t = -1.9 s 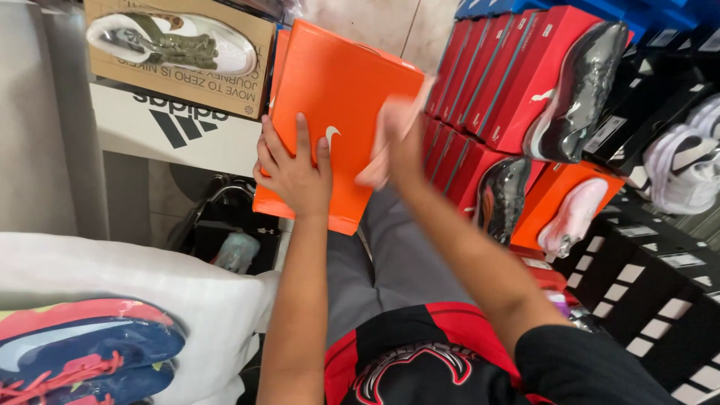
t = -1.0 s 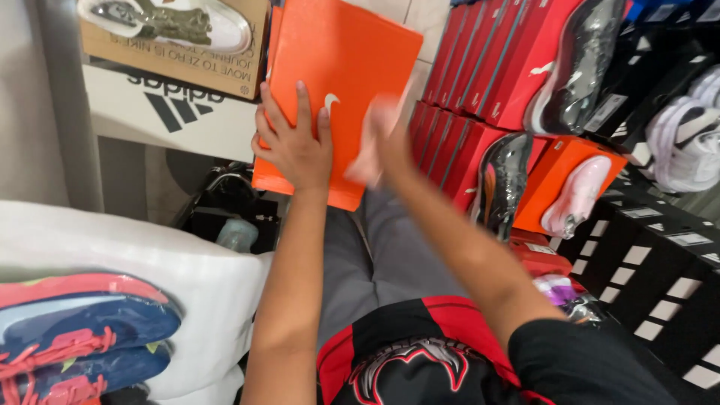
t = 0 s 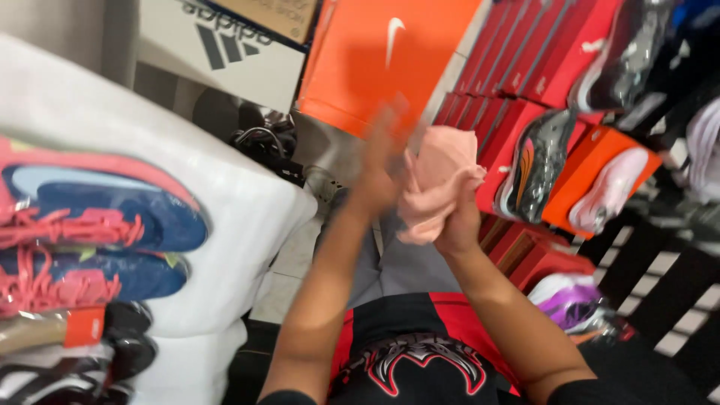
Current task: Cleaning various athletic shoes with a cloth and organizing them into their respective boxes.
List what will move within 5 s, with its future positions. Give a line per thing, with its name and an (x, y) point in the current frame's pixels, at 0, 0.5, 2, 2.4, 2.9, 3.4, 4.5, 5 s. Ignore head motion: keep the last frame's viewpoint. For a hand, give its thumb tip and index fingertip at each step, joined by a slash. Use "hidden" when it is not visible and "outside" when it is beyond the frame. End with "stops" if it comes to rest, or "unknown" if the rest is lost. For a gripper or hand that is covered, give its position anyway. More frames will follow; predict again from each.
pink cloth: (436, 182) (331, 163) (373, 158) (316, 121) (311, 100) (325, 1) (511, 160) (430, 171)
orange Nike shoebox with hinged lid: (388, 51) (368, 60) (353, 55) (367, 46) (383, 30) (393, 14) (447, 65) (445, 61)
white tissue paper: hidden hidden hidden hidden hidden hidden (481, 26) (435, 13)
left hand: (415, 159)/(396, 112) (322, 165)/(323, 155) (350, 151)/(339, 142) (287, 56)/(309, 74) (309, 6)/(312, 61) outside (531, 133)/(525, 73) (425, 99)/(398, 64)
right hand: (477, 180)/(437, 175) (364, 80)/(367, 20) (356, 81)/(356, 28) (359, 79)/(358, 27) (366, 74)/(370, 21) (370, 72)/(375, 25) (555, 112)/(565, 70) (526, 132)/(548, 73)

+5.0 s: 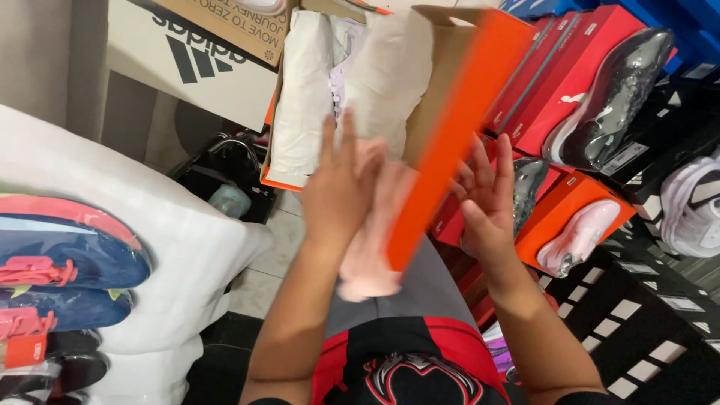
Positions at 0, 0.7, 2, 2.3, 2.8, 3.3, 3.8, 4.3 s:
pink cloth: (375, 231) (338, 221) (511, 86) (469, 126) (460, 134) (444, 169) (451, 165) (476, 111)
orange Nike shoebox with hinged lid: (399, 118) (424, 139) (414, 128) (412, 126) (403, 135) stops
white tissue paper: (382, 79) (353, 106) (331, 102) stops
left hand: (375, 157)/(351, 115) (325, 188)/(309, 153) (532, 125)/(541, 94) (490, 170)/(501, 136) (483, 177)/(509, 150) (464, 209)/(491, 186) (468, 211)/(493, 190) (488, 170)/(520, 136)
right hand: (475, 204)/(508, 141) (495, 195)/(516, 138) (501, 196)/(499, 153) (501, 195)/(494, 154) (492, 209)/(488, 161) (496, 205)/(488, 183) (498, 205)/(485, 166) (499, 202)/(484, 167)

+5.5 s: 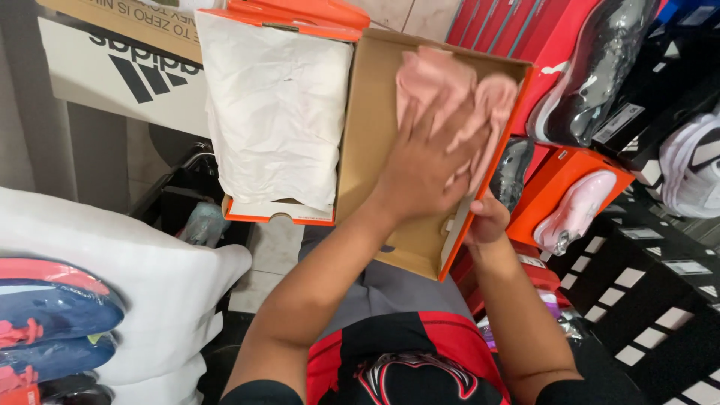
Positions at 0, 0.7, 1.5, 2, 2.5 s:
pink cloth: (452, 104) (422, 195) (421, 169) (438, 120) (415, 188)
left hand: (470, 171)/(491, 127) (421, 231)/(449, 215) (432, 205)/(448, 188) (463, 173)/(478, 128) (419, 235)/(439, 210)
right hand: (472, 205)/(453, 166) (478, 204)/(467, 203) (473, 206)/(445, 174) (467, 208)/(444, 173) (467, 215)/(451, 191)

